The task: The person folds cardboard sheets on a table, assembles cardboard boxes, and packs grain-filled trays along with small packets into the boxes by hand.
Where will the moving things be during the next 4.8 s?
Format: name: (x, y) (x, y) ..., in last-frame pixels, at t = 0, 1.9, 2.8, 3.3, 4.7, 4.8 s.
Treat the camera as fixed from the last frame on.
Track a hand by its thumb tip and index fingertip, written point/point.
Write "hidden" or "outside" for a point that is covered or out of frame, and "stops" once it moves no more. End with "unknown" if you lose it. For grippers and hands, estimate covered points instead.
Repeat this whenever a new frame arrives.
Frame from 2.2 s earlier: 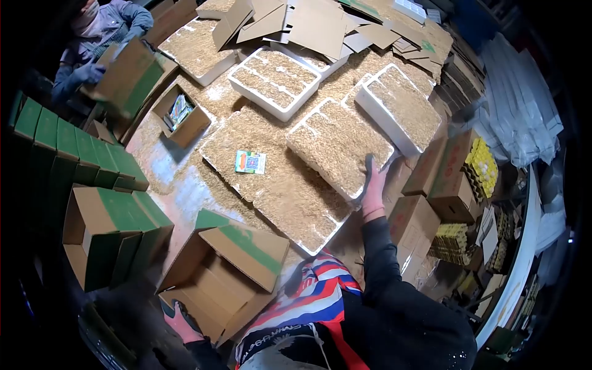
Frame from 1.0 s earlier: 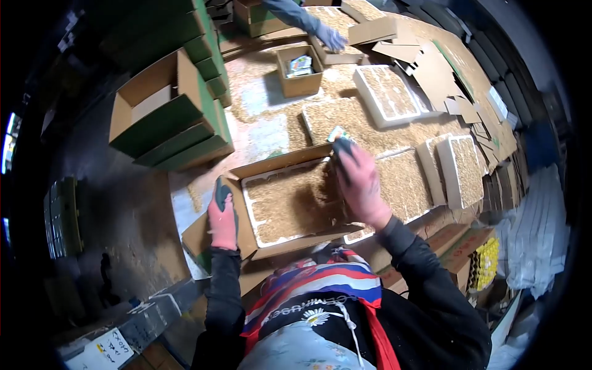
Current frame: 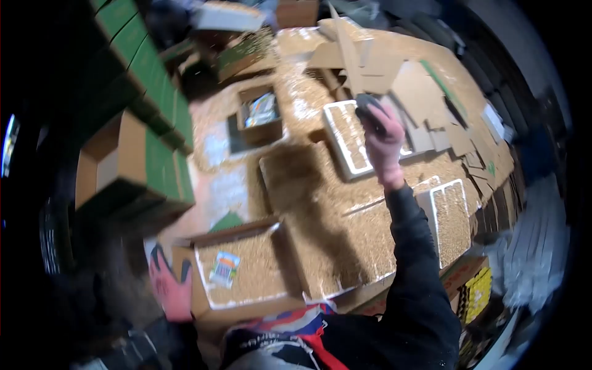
green and brown cardboard box: (239, 270) (99, 156) stops
green and brown cardboard box: hidden (213, 276) (189, 297) (217, 254) hidden (225, 285)
grain-filled white foam tray: (328, 254) (328, 254) (328, 254) (328, 254) hidden (317, 245)
left hand: (191, 272)/(170, 254) (170, 300)/(163, 299) (130, 304)/(126, 291) (225, 275)/(230, 253) unknown
right hand: (364, 128)/(364, 115) (207, 276)/(197, 251) (255, 340)/(240, 337) (259, 303)/(249, 261) unknown

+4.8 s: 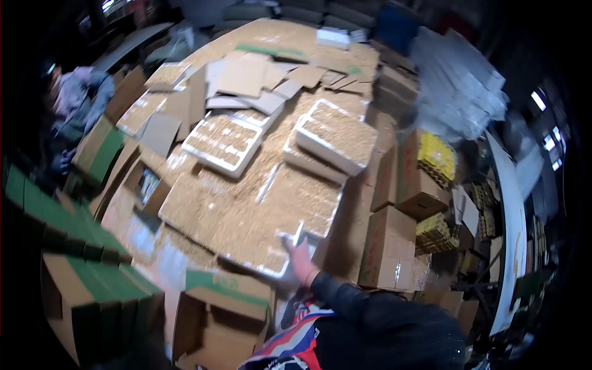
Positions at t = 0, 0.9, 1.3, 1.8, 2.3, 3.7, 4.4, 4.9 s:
green and brown cardboard box: (222, 324) (218, 317) (219, 303) (216, 298) (215, 301) (215, 301) (203, 306) hidden
grain-filled white foam tray: (259, 240) (210, 306) (215, 307) (199, 286) (199, 286) (199, 286) hidden hidden
brown cardboard sheet: (196, 94) (196, 94) (196, 94) (196, 95) (118, 236) (205, 311) (202, 300) hidden
small colorful packet: hidden hidden hidden hidden hidden (208, 180) (203, 200) (203, 200)
left hand: (197, 362)/(180, 364) (169, 327)/(160, 319) (181, 330)/(165, 324) (170, 320)/(148, 321) (109, 270)/(101, 270) (214, 342)/(207, 328) (201, 329)/(177, 326) (88, 349)/(81, 348)
right hand: (287, 240)/(298, 235) (220, 276)/(213, 263) (236, 309)/(218, 306) (196, 109)/(206, 110) (139, 181)/(136, 186) (205, 208)/(203, 199) (229, 276)/(222, 254) (37, 266)/(38, 266)

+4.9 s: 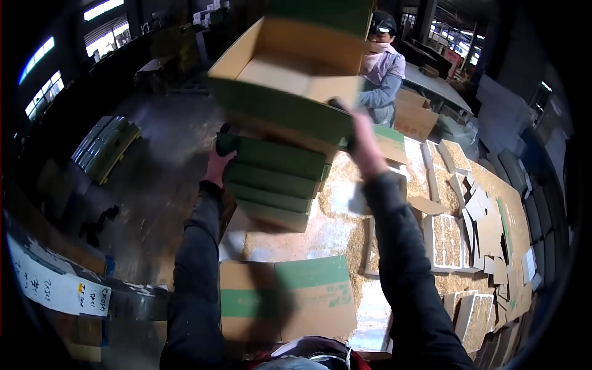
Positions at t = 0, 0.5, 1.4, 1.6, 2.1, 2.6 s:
green and brown cardboard box: (287, 83) (263, 106) stops
green and brown cardboard box: (287, 298) (287, 294) (362, 314) (362, 316) (344, 297) (345, 296)
left hand: (236, 151)/(228, 139) (231, 288)/(223, 280) (291, 321)/(287, 309) (301, 320)/(300, 309) (342, 293)/(358, 279) (349, 295)/(361, 281)
right hand: (347, 105)/(338, 103) (307, 293)/(315, 274) (375, 313)/(370, 304) (386, 320)/(383, 310) (382, 321)/(376, 317) (365, 305)/(399, 274)

